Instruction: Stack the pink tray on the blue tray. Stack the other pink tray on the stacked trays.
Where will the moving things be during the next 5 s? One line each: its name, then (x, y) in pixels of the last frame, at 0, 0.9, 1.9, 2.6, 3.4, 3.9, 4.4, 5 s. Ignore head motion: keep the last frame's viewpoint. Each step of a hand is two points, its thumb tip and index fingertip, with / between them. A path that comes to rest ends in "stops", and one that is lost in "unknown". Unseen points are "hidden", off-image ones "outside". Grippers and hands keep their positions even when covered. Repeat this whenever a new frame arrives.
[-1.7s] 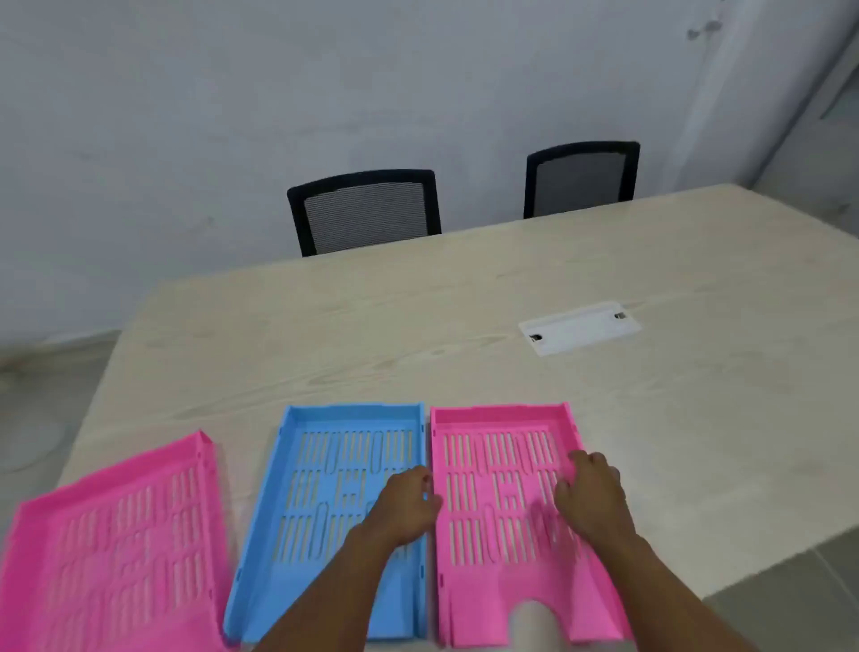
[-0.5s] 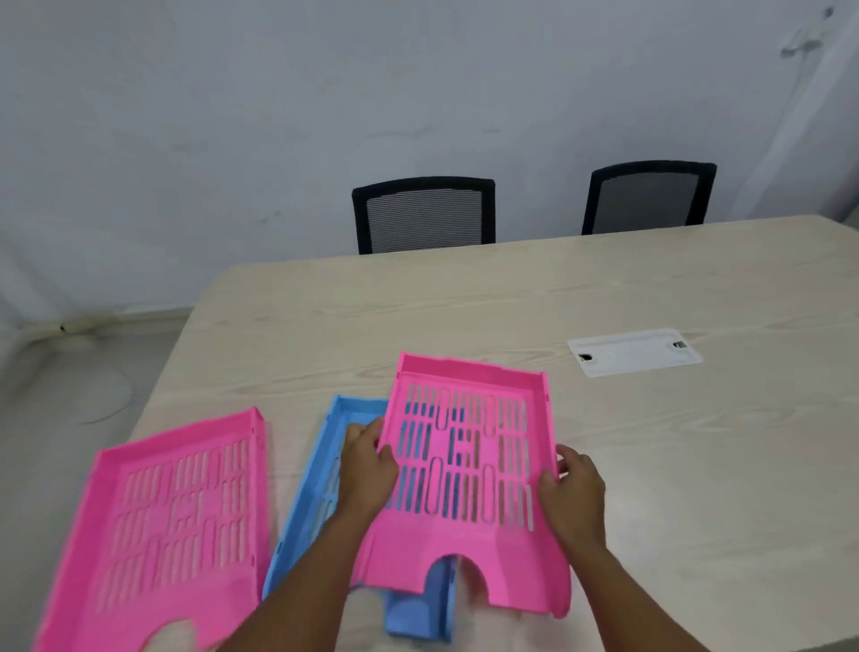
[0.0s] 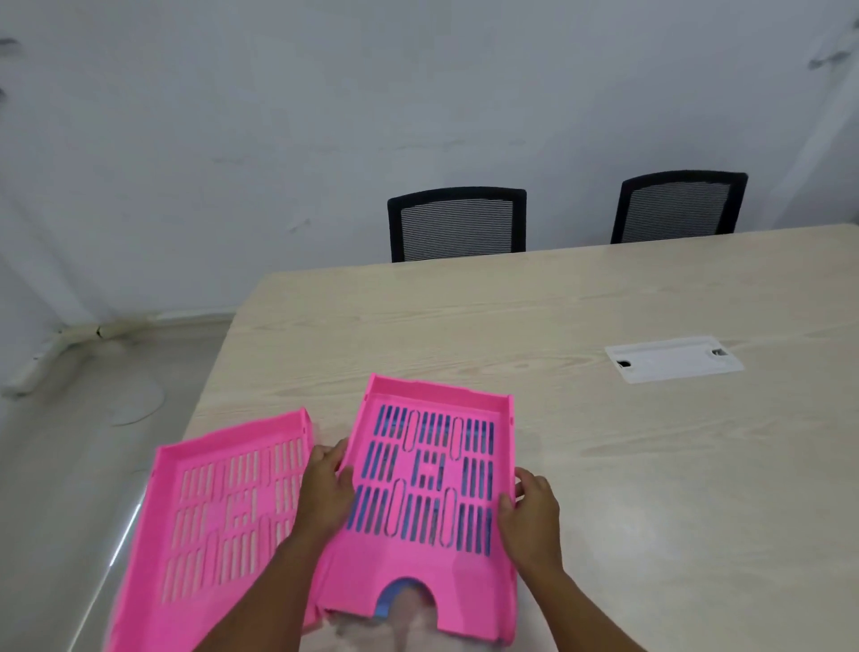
pink plastic tray: (428, 481) (453, 480) stops
pink plastic tray: (234, 522) (234, 522) (234, 522) (234, 522) (234, 534) (229, 511) (363, 448) (445, 456)
left hand: (346, 462)/(355, 435) (375, 482)/(384, 479) (396, 487)/(391, 471) (298, 507)/(293, 487) (135, 618)/(111, 614) (88, 599)/(116, 573) (264, 504)/(277, 478) (368, 503)/(367, 479)
right hand: (510, 494)/(503, 478) (530, 489)/(520, 495) (541, 491)/(530, 496) (439, 466)/(435, 461) (289, 556)/(317, 522) (308, 506)/(306, 517) (452, 447)/(451, 433) (539, 460)/(531, 451)

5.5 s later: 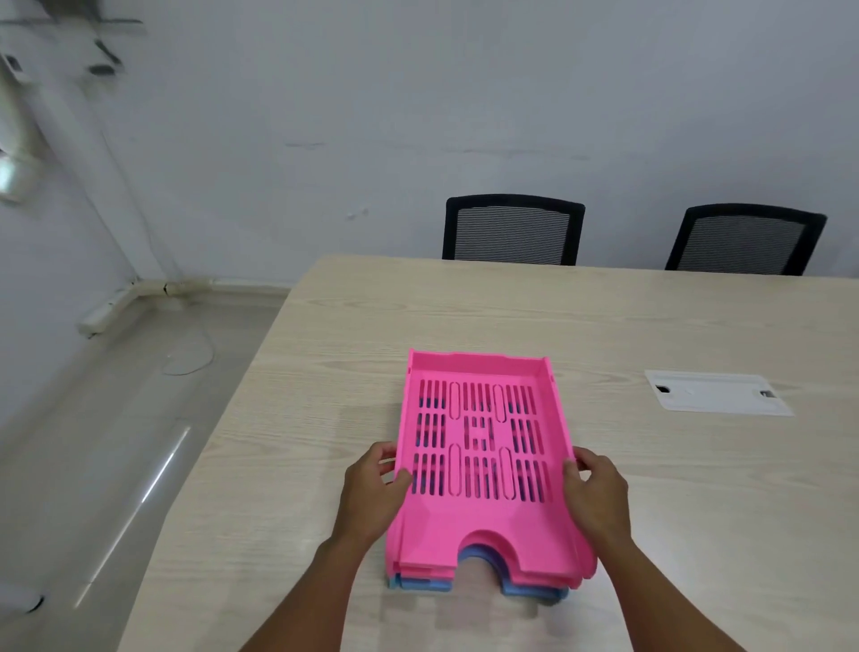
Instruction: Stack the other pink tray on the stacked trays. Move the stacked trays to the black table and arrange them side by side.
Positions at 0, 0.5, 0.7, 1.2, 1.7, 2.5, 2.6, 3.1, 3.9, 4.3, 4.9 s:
pink plastic tray: (479, 457) (478, 454) (478, 454) (468, 457) (322, 479) outside outside outside outside outside outside
blue plastic tray: (478, 475) (477, 470) (477, 470) (467, 473) (328, 492) outside outside outside outside outside outside
pink plastic tray: (479, 442) (478, 442) (479, 442) (468, 445) (317, 467) outside outside outside outside outside outside
left hand: (407, 469)/(408, 449) (416, 439)/(416, 451) (410, 435)/(435, 453) (410, 476)/(417, 473) (241, 536)/(250, 517) outside outside outside outside outside outside
right hand: (573, 460)/(565, 451) (562, 453)/(530, 475) (563, 453)/(526, 475) (547, 462)/(522, 475) (401, 456)/(382, 480) outside outside outside outside outside outside

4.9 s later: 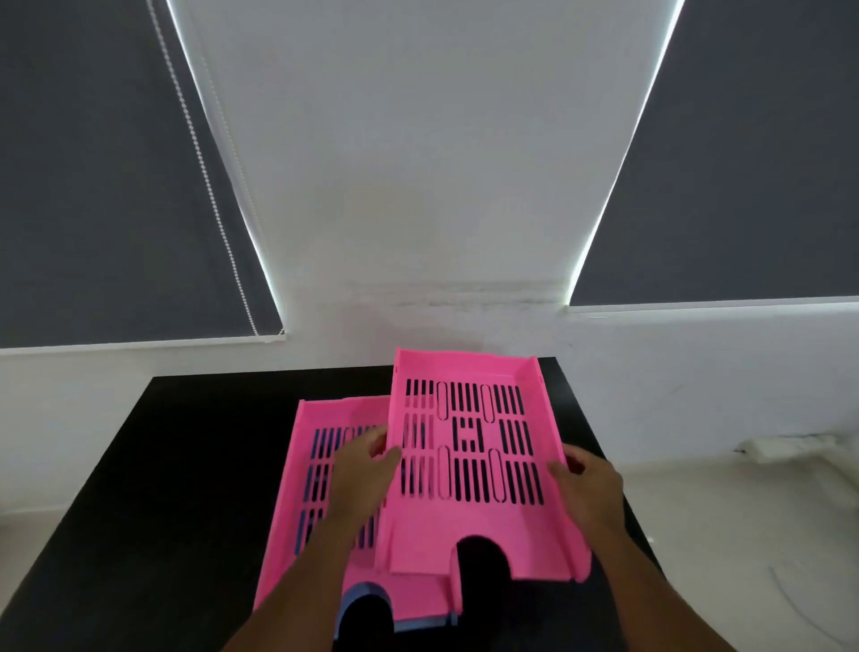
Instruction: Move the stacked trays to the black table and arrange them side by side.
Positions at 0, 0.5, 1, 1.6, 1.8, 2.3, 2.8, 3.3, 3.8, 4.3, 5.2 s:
pink plastic tray: (365, 491) (365, 491) (365, 491) (365, 491) (365, 491) (371, 488) (261, 487) (197, 534) (213, 521) stops
pink plastic tray: (468, 445) (540, 470) (527, 488) stops
left hand: (399, 448)/(410, 431) (484, 483)/(483, 461) (497, 504)/(460, 472) (471, 460)/(462, 433) (394, 458)/(396, 438) (289, 524)/(299, 517) (125, 550)/(146, 522) (28, 605)/(61, 573) (65, 585)/(92, 567) (172, 536)/(163, 512) (291, 541)/(273, 504)
right hand: (552, 464)/(549, 450) (633, 480)/(623, 471) (624, 507)/(603, 498) (565, 476)/(560, 474) (504, 474)/(498, 472) (445, 501)/(440, 513) (321, 492)/(316, 510) (245, 554)/(246, 518) (257, 540)/(240, 533) (312, 505)/(308, 496) (441, 529)/(462, 509)

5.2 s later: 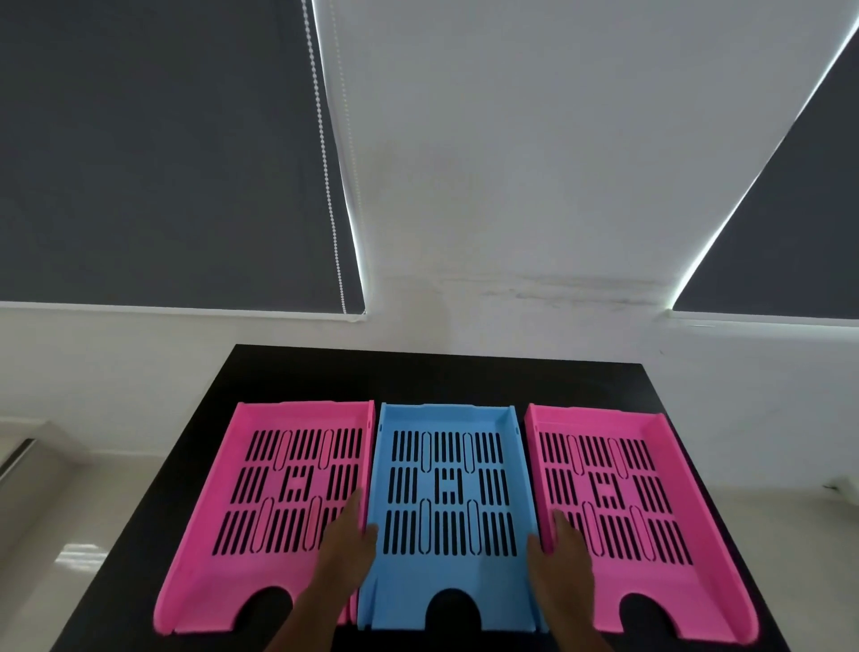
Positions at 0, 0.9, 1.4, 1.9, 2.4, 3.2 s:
pink plastic tray: (295, 493) (305, 488) (304, 490) (309, 481) (327, 437) (332, 419)
blue plastic tray: (448, 495) (453, 492) (453, 491) (456, 480) (457, 437) (459, 420)
pink plastic tray: (608, 499) (598, 497) (600, 497) (598, 485) (590, 447) (586, 428)
left hand: (375, 525)/(356, 485) (379, 518)/(367, 484) (383, 518)/(371, 488) (387, 501)/(376, 473) (394, 446)/(386, 423) (404, 448)/(395, 425)
right hand: (525, 535)/(545, 516) (538, 537)/(537, 552) (532, 542)/(536, 546) (533, 531)/(539, 517) (526, 477)/(535, 466) (526, 471)/(528, 467)

